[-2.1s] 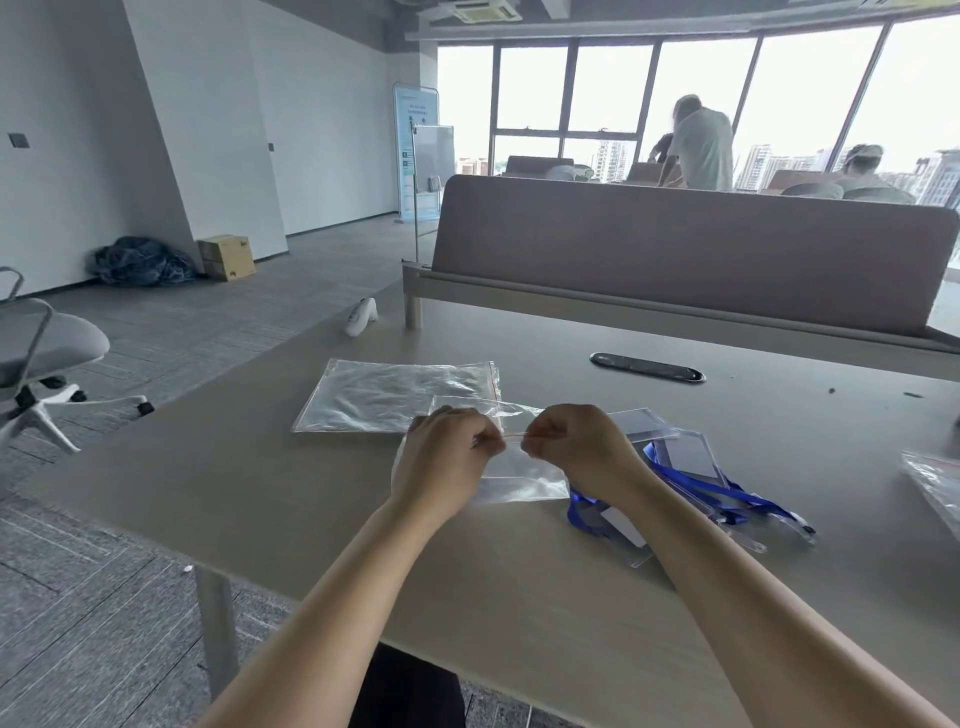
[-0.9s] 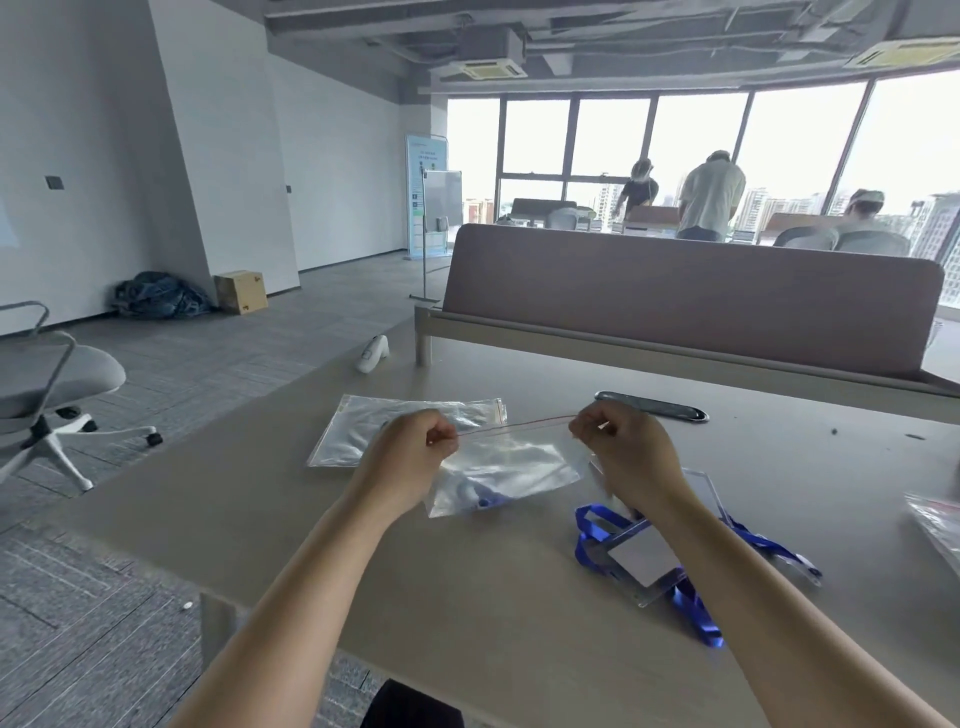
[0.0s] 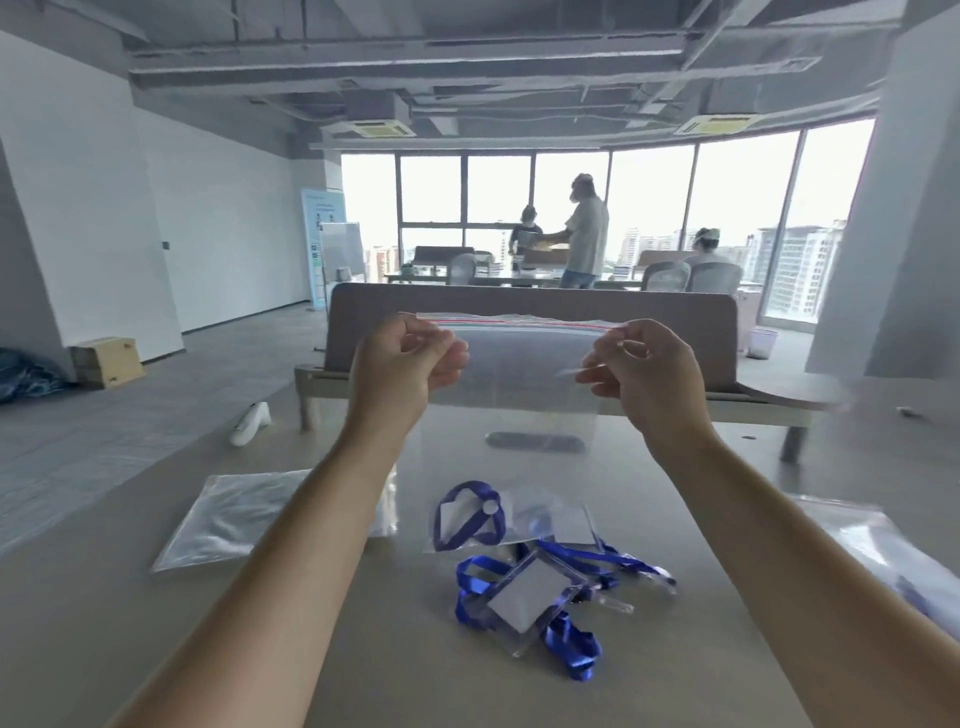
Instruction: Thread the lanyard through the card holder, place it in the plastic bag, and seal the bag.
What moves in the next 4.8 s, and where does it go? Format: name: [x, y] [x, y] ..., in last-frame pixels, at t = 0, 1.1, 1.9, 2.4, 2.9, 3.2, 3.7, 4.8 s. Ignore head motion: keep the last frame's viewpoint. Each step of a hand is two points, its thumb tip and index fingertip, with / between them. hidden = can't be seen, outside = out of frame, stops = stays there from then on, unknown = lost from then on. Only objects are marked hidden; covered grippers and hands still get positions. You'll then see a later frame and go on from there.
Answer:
clear zip bag containing a badge and blue lanyard: [513, 435] [950, 550] [862, 583] stops
left hand: [442, 337]/[442, 340] [841, 411]/[842, 406] [822, 484]/[785, 436] [743, 472]/[750, 467] [539, 487]/[551, 492] [518, 485]/[529, 490] [505, 490]/[509, 498] [515, 496]/[510, 492]
right hand: [602, 342]/[603, 345] outside [871, 486]/[902, 470] [786, 466]/[782, 457] [584, 491]/[579, 484] [559, 498]/[556, 495] [519, 497]/[550, 506] [596, 517]/[597, 522]

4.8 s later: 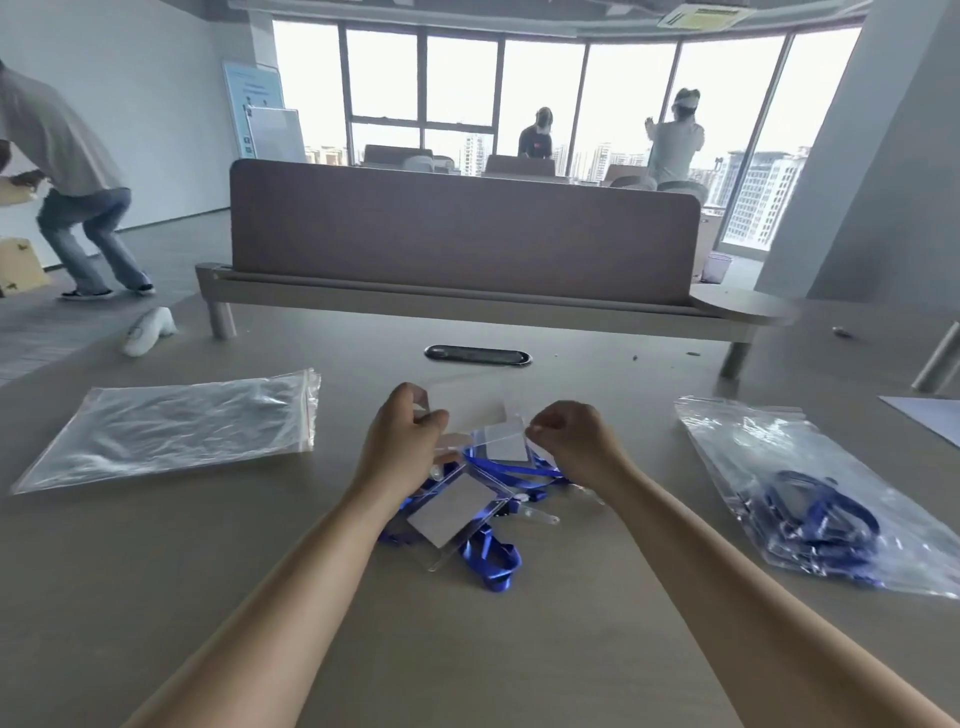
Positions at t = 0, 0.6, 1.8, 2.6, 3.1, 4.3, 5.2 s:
clear card holder with white card: [470, 408] [521, 417] [474, 318] [484, 367] [487, 380] [429, 322] [431, 406]
blue lanyard: [518, 471] [540, 472] [560, 310] [469, 415] [476, 433] [419, 370] [437, 396]
left hand: [441, 408]/[435, 404] [496, 418]/[497, 402] [450, 322]/[443, 306] [443, 346]/[448, 336] [471, 351]/[459, 357] [395, 311]/[391, 314] [397, 375]/[392, 382]
right hand: [531, 430]/[531, 435] [579, 485]/[580, 483] [602, 173]/[589, 176] [497, 330]/[489, 340] [489, 342]/[482, 345] [419, 418]/[411, 423] [441, 365]/[440, 354]

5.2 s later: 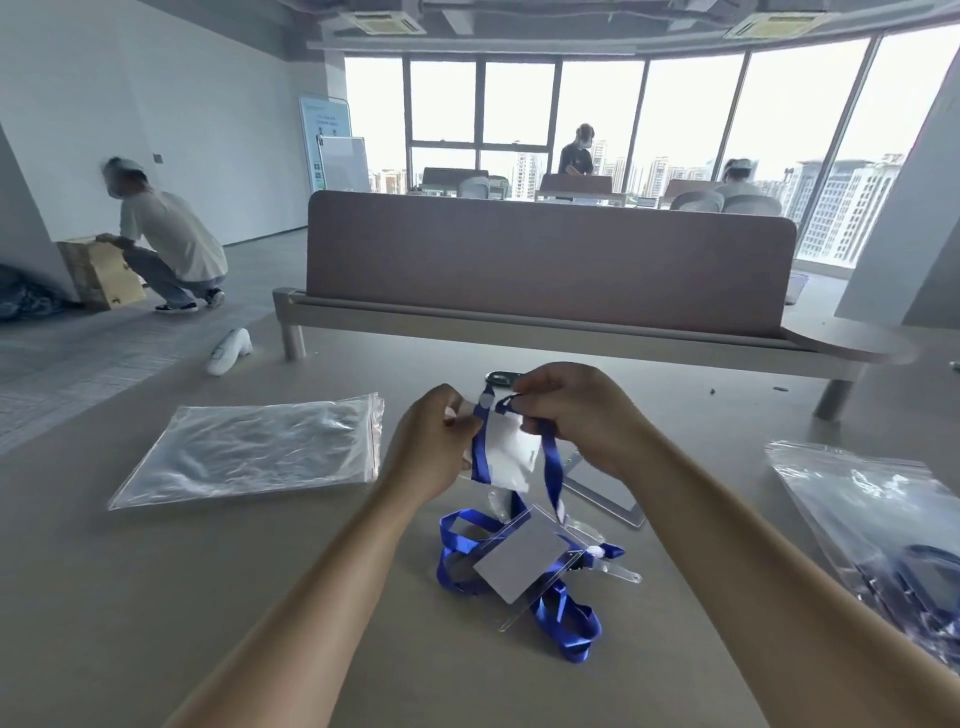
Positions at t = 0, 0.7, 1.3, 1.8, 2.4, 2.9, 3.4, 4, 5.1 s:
clear card holder with white card: [504, 447] [457, 387] [447, 475] [391, 455] [355, 450] [356, 463] [360, 487] [354, 489] [432, 479]
blue lanyard: [510, 435] [449, 414] [424, 467] [375, 449] [341, 445] [339, 454] [339, 467] [342, 474] [417, 459]
clear zip bag with red seal line: [255, 449] [255, 449] [255, 449] [255, 449] [255, 449] [255, 449] [255, 449] [255, 449] [277, 474]
left hand: [470, 413]/[464, 420] [428, 380]/[430, 380] [419, 441]/[417, 441] [359, 423]/[354, 428] [332, 421]/[326, 430] [334, 416]/[325, 432] [334, 419]/[328, 426] [325, 433]/[322, 441] [379, 489]/[363, 481]
right hand: [517, 405]/[516, 393] [492, 475]/[476, 475] [459, 440]/[455, 427] [424, 412]/[399, 406] [353, 400]/[358, 421] [352, 427]/[359, 410] [352, 441]/[360, 443] [344, 444]/[351, 451] [435, 428]/[438, 446]

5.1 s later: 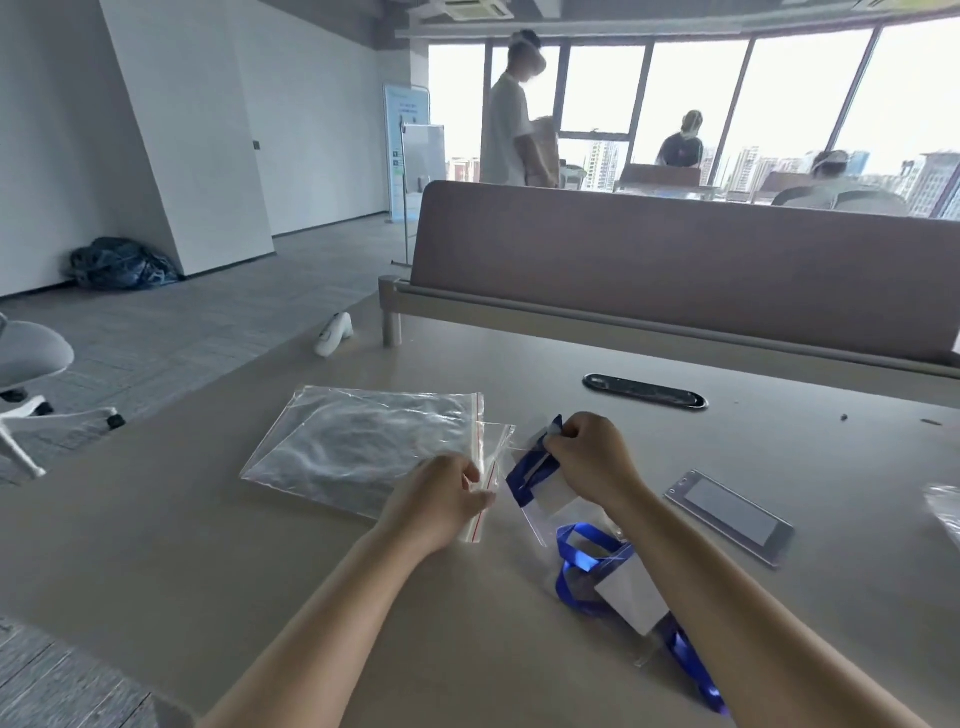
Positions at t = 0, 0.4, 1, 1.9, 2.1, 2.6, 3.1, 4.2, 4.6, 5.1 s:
clear card holder with white card: [549, 486] [540, 483] [553, 486] [539, 475] [533, 463] [514, 472] [503, 485] [494, 472] [469, 486] [456, 492]
blue lanyard: [534, 464] [527, 464] [539, 465] [527, 456] [524, 447] [513, 452] [507, 453] [504, 445] [470, 473] [458, 481]
left hand: [496, 490]/[477, 479] [486, 487]/[465, 504] [497, 494]/[477, 497] [480, 469]/[479, 472] [485, 472]/[485, 470] [486, 467]/[486, 467] [483, 461]/[483, 464] [477, 455]/[479, 460] [471, 449]/[475, 455] [453, 444]/[462, 450]
right hand: [553, 434]/[558, 452] [549, 436]/[551, 453] [561, 434]/[564, 452] [552, 433]/[552, 448] [553, 430]/[553, 443] [523, 435]/[533, 456] [502, 450]/[522, 461] [504, 441]/[523, 458] [478, 475]/[480, 476] [488, 463]/[490, 454]

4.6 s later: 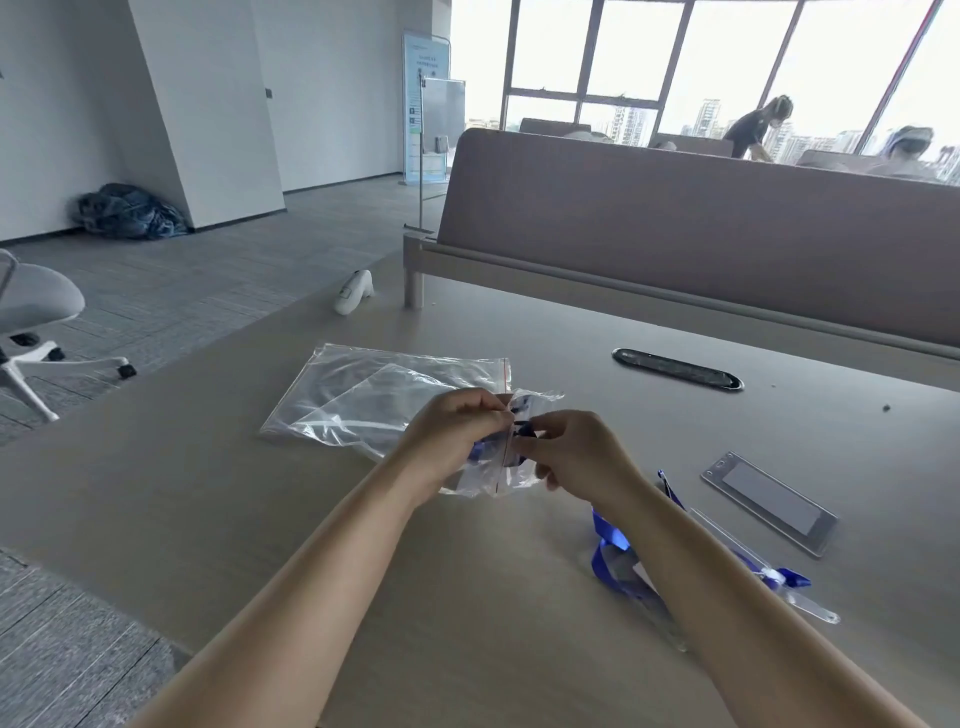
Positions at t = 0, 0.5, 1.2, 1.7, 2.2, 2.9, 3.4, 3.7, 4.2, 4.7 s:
clear card holder with white card: [502, 455] [492, 460] [478, 469] [475, 433] [462, 446] [455, 464] [452, 471] [454, 475] [456, 479] [459, 482]
blue lanyard: [504, 441] [495, 449] [482, 469] [463, 433] [454, 448] [453, 468] [451, 468] [456, 474] [459, 479] [460, 481]
clear zip bag with red seal line: [415, 423] [417, 420] [431, 431] [450, 414] [458, 426] [447, 442] [442, 456] [441, 461] [442, 466] [447, 469]
left hand: [507, 417]/[514, 423] [489, 410]/[501, 416] [478, 468]/[454, 456] [414, 395]/[406, 402] [391, 400]/[395, 401] [396, 413]/[398, 417] [399, 427]/[398, 422] [397, 422]/[399, 423] [410, 432]/[410, 433] [418, 431]/[412, 430]
right hand: [513, 444]/[514, 445] [524, 432]/[527, 423] [542, 428]/[520, 428] [551, 393]/[533, 402] [555, 406]/[557, 412] [476, 423]/[486, 388] [459, 429]/[465, 429] [437, 427]/[442, 419] [421, 425]/[418, 432] [431, 425]/[431, 437]

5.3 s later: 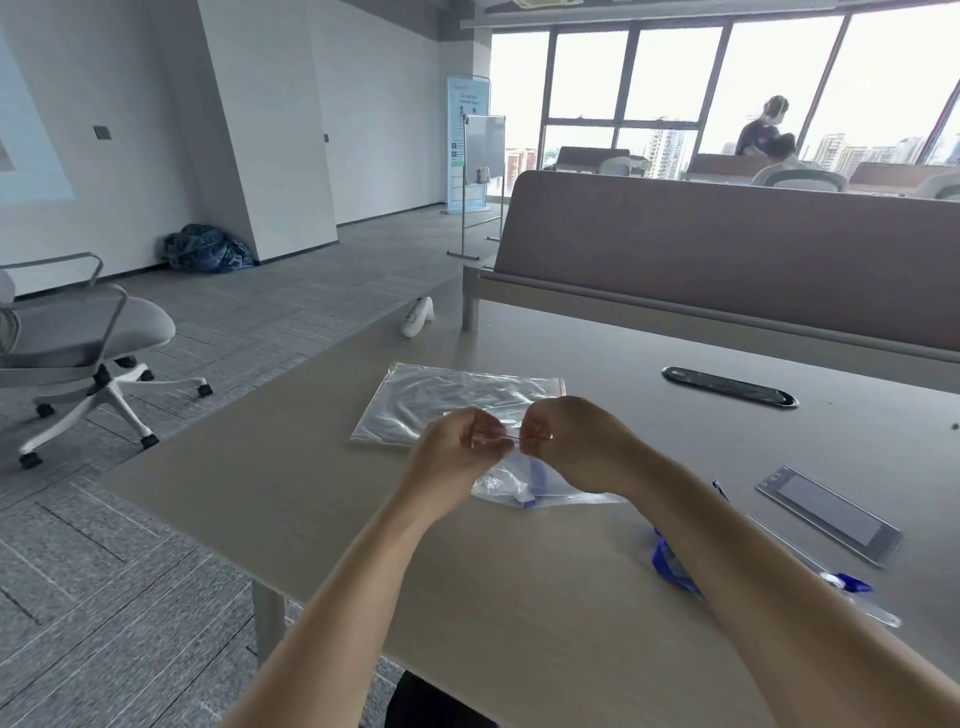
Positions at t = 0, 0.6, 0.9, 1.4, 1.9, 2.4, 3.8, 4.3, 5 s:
clear card holder with white card: [535, 483] [535, 483] [535, 481] [536, 485] [543, 484] [545, 485] [568, 466] [610, 467] [955, 562]
blue lanyard: [537, 482] [535, 481] [533, 478] [530, 481] [532, 484] [528, 486] [565, 466] [588, 464] [910, 543]
clear zip bag with red seal line: [528, 471] [531, 470] [530, 466] [533, 468] [541, 464] [545, 464] [566, 437] [613, 405] outside
left hand: [506, 446]/[505, 442] [515, 440]/[519, 443] [506, 445]/[514, 451] [519, 445]/[529, 452] [533, 440]/[535, 437] [528, 448]/[531, 457] [508, 400]/[509, 402] [531, 325]/[533, 324] [905, 218]/[916, 225]
right hand: [525, 438]/[522, 446] [536, 440]/[533, 446] [547, 446]/[548, 451] [546, 446]/[547, 451] [561, 443]/[554, 452] [576, 456]/[580, 463] [662, 390]/[655, 394] [724, 327]/[713, 341] outside

